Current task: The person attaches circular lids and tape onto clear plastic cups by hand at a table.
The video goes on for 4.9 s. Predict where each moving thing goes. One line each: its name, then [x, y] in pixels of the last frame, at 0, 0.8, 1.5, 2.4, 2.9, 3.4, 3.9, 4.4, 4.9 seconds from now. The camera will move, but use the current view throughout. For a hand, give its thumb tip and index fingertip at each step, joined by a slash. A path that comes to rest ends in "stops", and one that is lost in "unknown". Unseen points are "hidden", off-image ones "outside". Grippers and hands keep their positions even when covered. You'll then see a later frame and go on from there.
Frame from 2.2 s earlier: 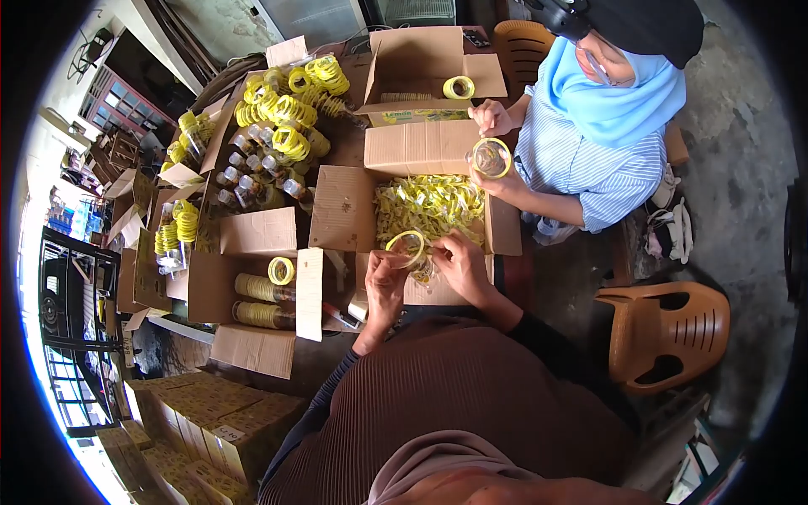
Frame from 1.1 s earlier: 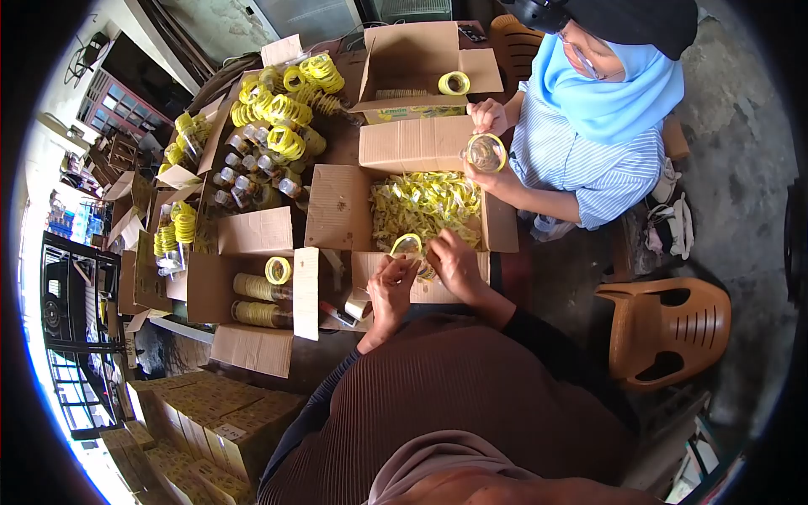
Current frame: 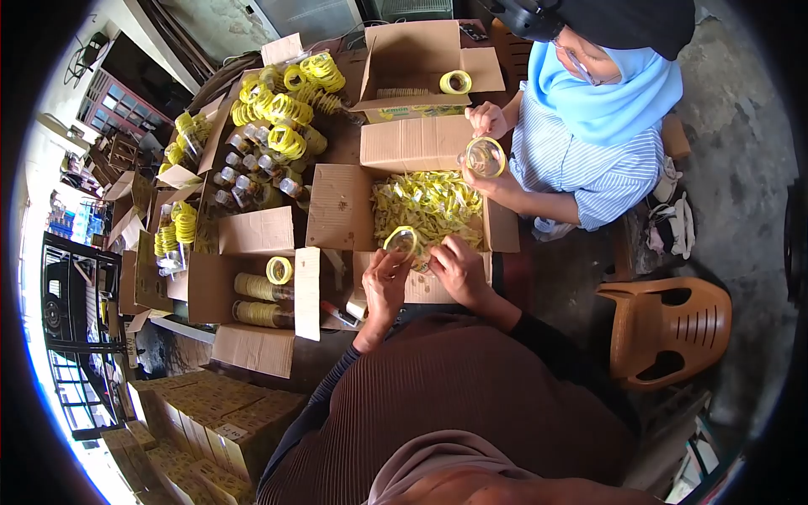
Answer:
clear plastic cup with yellow rim: [404, 246] [419, 254] [420, 255] [420, 253] [411, 247] [417, 249] [413, 255] [422, 262] [401, 255]
grey cutter blade: hidden hidden [435, 247] [437, 244] [430, 247] [437, 252] [431, 251] [429, 237] [435, 265]
left hand: [409, 256]/[407, 251] [416, 267]/[417, 263] [419, 265]/[418, 259] [420, 269]/[421, 265] [417, 261]/[414, 254] [411, 263]/[416, 258] [419, 268]/[418, 260] [418, 262]/[411, 257] [408, 265]/[385, 231]
right hand: [432, 258]/[434, 249] [441, 240]/[439, 234] [440, 249]/[443, 244] [446, 245]/[445, 239] [440, 254]/[441, 248] [451, 244]/[452, 239] [441, 255]/[442, 250] [442, 249]/[444, 242] [446, 265]/[449, 256]

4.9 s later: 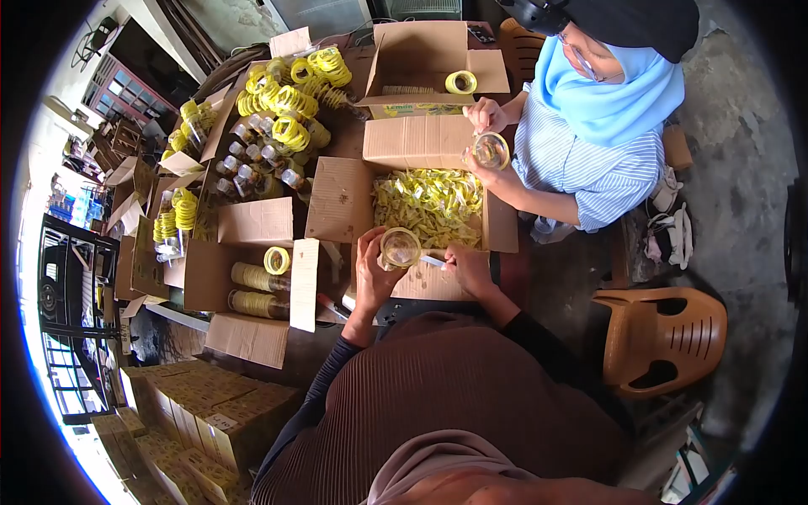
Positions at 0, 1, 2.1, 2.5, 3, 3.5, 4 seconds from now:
clear plastic cup with yellow rim: [400, 249] [408, 249] [392, 251] [403, 258] [405, 256] [382, 254] [356, 246]
left hand: [407, 259]/[385, 224] [422, 254]/[400, 237] [406, 260]/[392, 237] [414, 270]/[408, 238] [410, 265]/[407, 238] [383, 266]/[376, 229] [367, 267]/[346, 223]
right hand: [444, 262]/[447, 253] [436, 242]/[431, 250] [443, 230]/[444, 229] [446, 220]/[444, 208] [432, 237]/[428, 239] [444, 232]/[446, 228] [461, 254]/[463, 247]

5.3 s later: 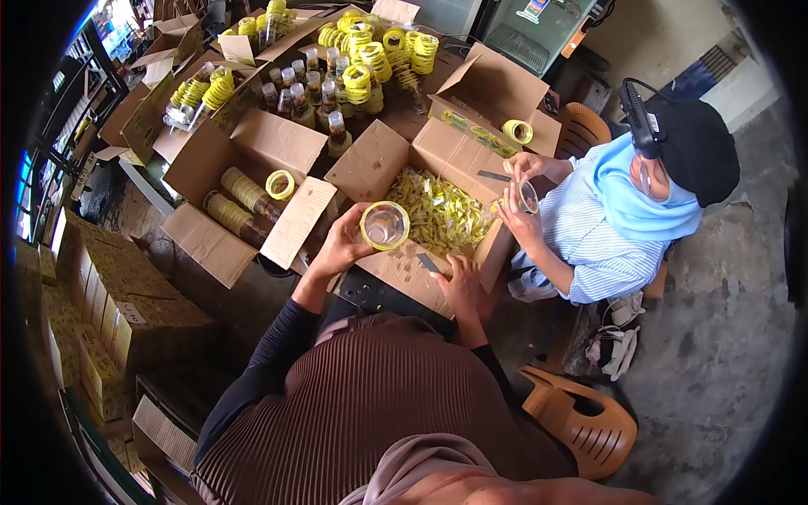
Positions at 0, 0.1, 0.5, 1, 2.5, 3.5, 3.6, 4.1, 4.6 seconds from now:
clear plastic cup with yellow rim: [385, 227] [387, 228] [391, 232] [422, 242] [439, 245] [421, 223] [421, 223] [424, 231] [419, 224]
grey cutter blade: [431, 265] [432, 264] [442, 260] [419, 261] [433, 262] [452, 242] [445, 245] [442, 244] [456, 243]
left hand: [386, 246]/[383, 205] [387, 247]/[384, 207] [396, 234]/[391, 215] [421, 236]/[420, 237] [385, 225]/[375, 207] [429, 237]/[418, 198] [425, 236]/[416, 198] [426, 244]/[420, 207] [437, 245]/[421, 210]
right hand: [435, 270]/[449, 252] [434, 268]/[445, 254] [445, 259]/[449, 257] [427, 267]/[425, 260] [446, 267]/[444, 261] [461, 251]/[462, 241] [456, 255]/[457, 244] [452, 252]/[452, 245] [461, 246]/[467, 242]

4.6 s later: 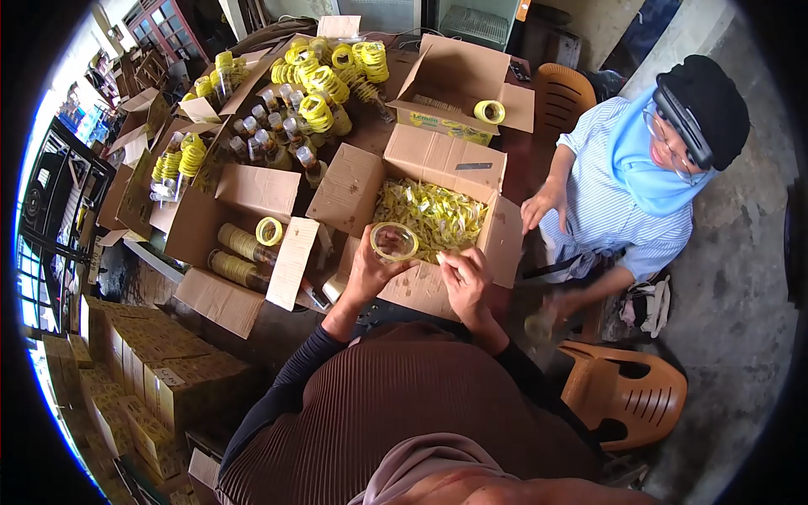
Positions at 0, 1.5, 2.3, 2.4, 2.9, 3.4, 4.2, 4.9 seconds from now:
clear plastic cup with yellow rim: [394, 244] [411, 253] [407, 257] [407, 256] [394, 256] [398, 259] [404, 261] [411, 256]
left hand: [417, 261]/[394, 229] [426, 272]/[406, 234] [403, 268]/[402, 235] [403, 270]/[399, 233] [401, 269]/[399, 233] [408, 267]/[400, 239] [414, 272]/[403, 239] [414, 268]/[410, 254]
right hand: [440, 257]/[444, 251] [449, 249]/[452, 246] [451, 253]/[451, 247] [450, 254]/[450, 248] [435, 267]/[437, 264] [432, 264]/[435, 262] [433, 265]/[438, 269] [435, 267]/[442, 271]

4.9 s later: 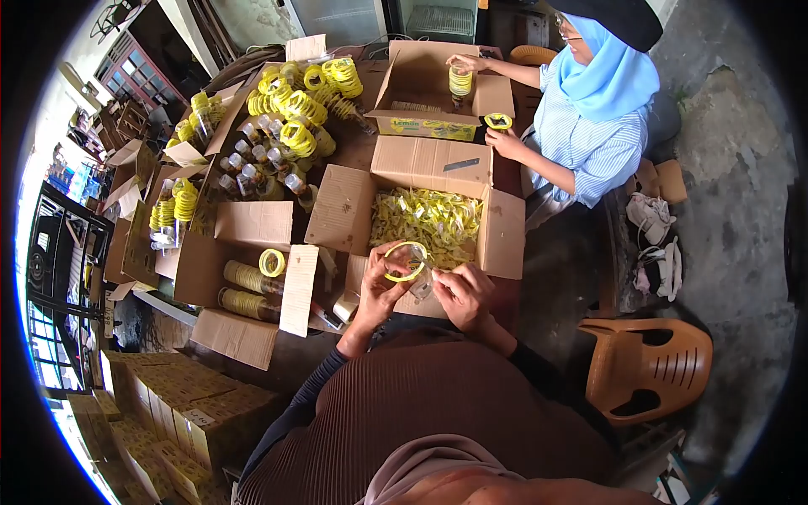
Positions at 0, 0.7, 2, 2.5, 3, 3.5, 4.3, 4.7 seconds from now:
clear plastic cup with yellow rim: [409, 266] [420, 276] [394, 267] [392, 272] [394, 275] [399, 274] [403, 273] [403, 283]
grey cutter blade: [425, 263] [437, 258] [407, 267] [405, 271] [406, 274] [417, 271] [423, 271] [426, 284]
left hand: [415, 278]/[408, 266] [421, 292]/[417, 286] [385, 277]/[385, 270] [390, 282]/[386, 275] [395, 286]/[392, 278] [400, 287]/[398, 278] [397, 290]/[398, 280] [407, 293]/[391, 261]
right hand: [434, 274]/[441, 277] [441, 259]/[445, 254] [418, 272]/[417, 266] [414, 273]/[420, 278] [413, 280]/[416, 279] [424, 268]/[428, 266] [432, 273]/[435, 268] [432, 287]/[433, 282]

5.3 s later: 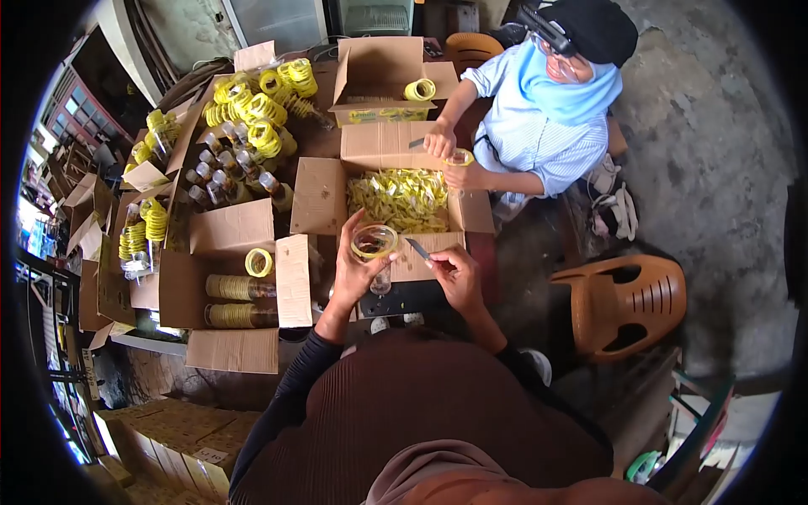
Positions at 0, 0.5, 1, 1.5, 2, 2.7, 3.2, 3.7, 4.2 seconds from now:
clear plastic cup with yellow rim: [376, 251] [381, 264] [402, 259] [430, 253] [398, 244] [414, 220] [404, 217] [398, 217] [396, 219]
grey cutter blade: [419, 250] [418, 265] [441, 257] [471, 254] [444, 238] [433, 219] [419, 210] [425, 219] [419, 220]
left hand: [397, 252]/[362, 210] [361, 243]/[372, 230] [399, 243]/[397, 235] [419, 249]/[407, 248] [390, 245]/[384, 224] [404, 219]/[403, 205] [392, 217]/[391, 204] [387, 218]/[387, 202] [386, 221]/[384, 206]
right hand: [430, 260]/[431, 253] [429, 276]/[432, 270] [452, 265]/[455, 261] [482, 260]/[484, 255] [454, 242]/[456, 238] [444, 233]/[445, 226] [426, 225]/[428, 218] [431, 227]/[431, 220] [422, 227]/[423, 221]

